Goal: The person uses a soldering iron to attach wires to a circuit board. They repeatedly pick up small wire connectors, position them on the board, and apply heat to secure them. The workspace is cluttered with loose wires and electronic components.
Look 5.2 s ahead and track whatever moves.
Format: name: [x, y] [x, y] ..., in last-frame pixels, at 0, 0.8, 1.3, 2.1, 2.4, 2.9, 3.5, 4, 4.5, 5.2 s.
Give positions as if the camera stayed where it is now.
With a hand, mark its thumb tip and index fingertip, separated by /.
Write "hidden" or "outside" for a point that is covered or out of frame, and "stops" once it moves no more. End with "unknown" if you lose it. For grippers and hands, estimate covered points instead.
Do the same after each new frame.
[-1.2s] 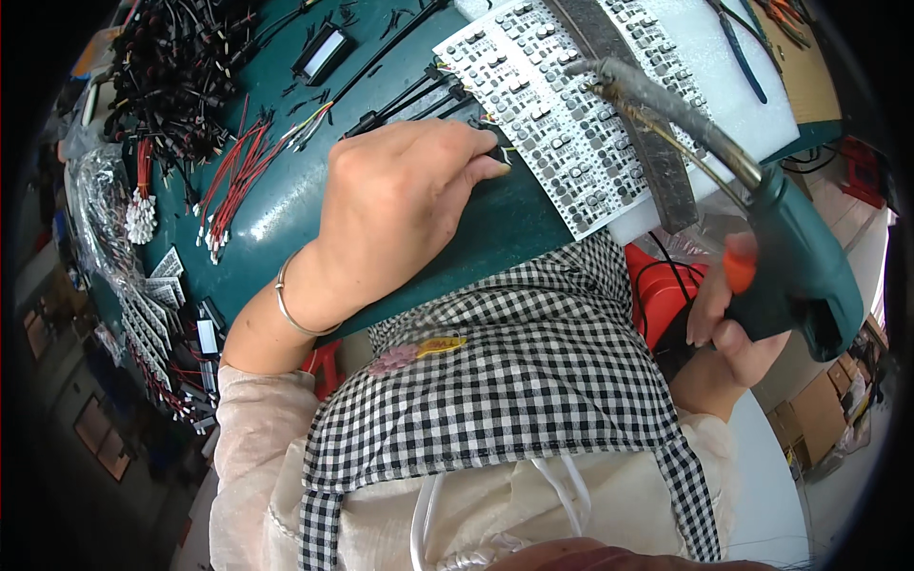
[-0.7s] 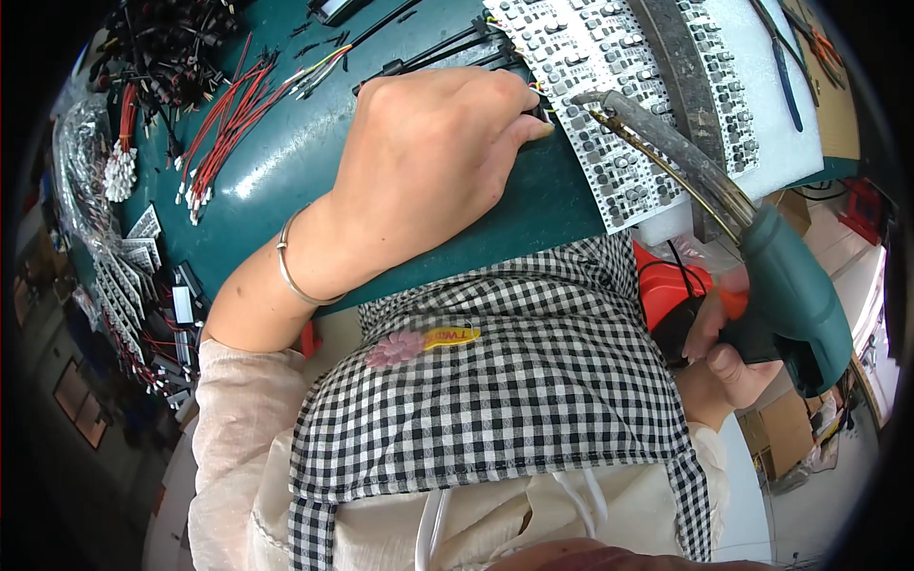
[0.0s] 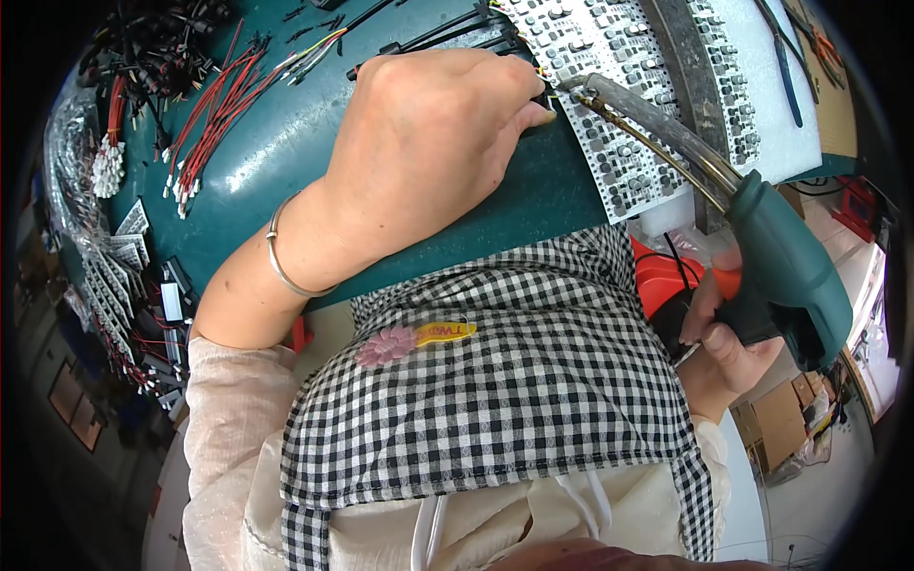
green soldering gun: [757, 214] [804, 225] [800, 228] [762, 226] [758, 225] [763, 226] [796, 233] [778, 251] [763, 244] [744, 235]
right hand: [720, 328]/[737, 243] [751, 343]/[765, 235] [741, 347]/[757, 247] [722, 333]/[747, 257] [709, 335]/[746, 259] [710, 339]/[748, 260] [736, 351]/[760, 248] [712, 360]/[760, 267] [704, 358]/[744, 268] [695, 345]/[733, 266]

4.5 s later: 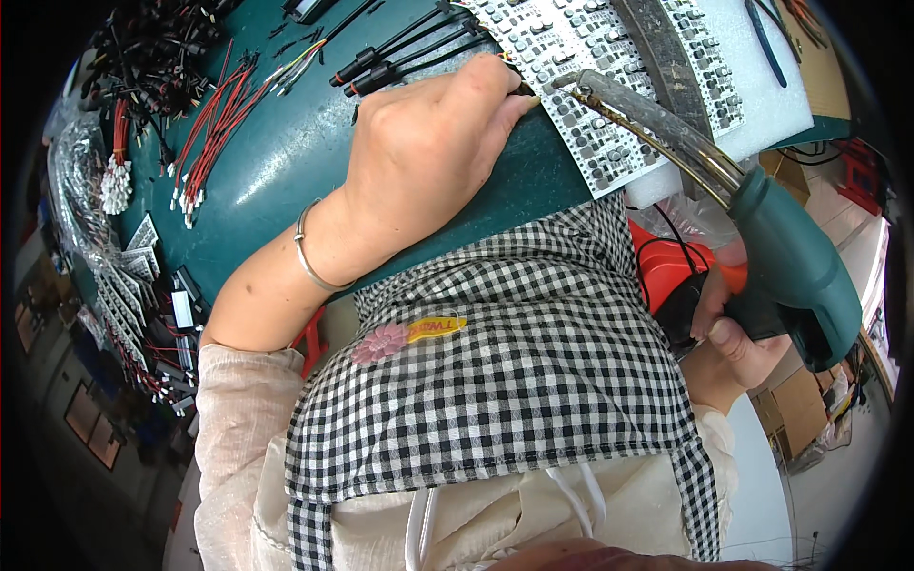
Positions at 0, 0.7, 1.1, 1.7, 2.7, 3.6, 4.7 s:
green soldering gun: [757, 207] [736, 199] [720, 202] [780, 209] [765, 215] [715, 208] [753, 202]
left hand: [520, 106]/[502, 89] [509, 102]/[504, 94] [508, 105]/[507, 94] [506, 103]/[508, 92] [509, 105]/[521, 97] [506, 114]/[523, 102] [500, 113]/[521, 102]
right hand: [706, 331]/[742, 236] [694, 317]/[730, 234] [666, 320]/[731, 235] [733, 319]/[757, 228] [710, 336]/[747, 238] [677, 317]/[707, 264] [708, 314]/[733, 226]

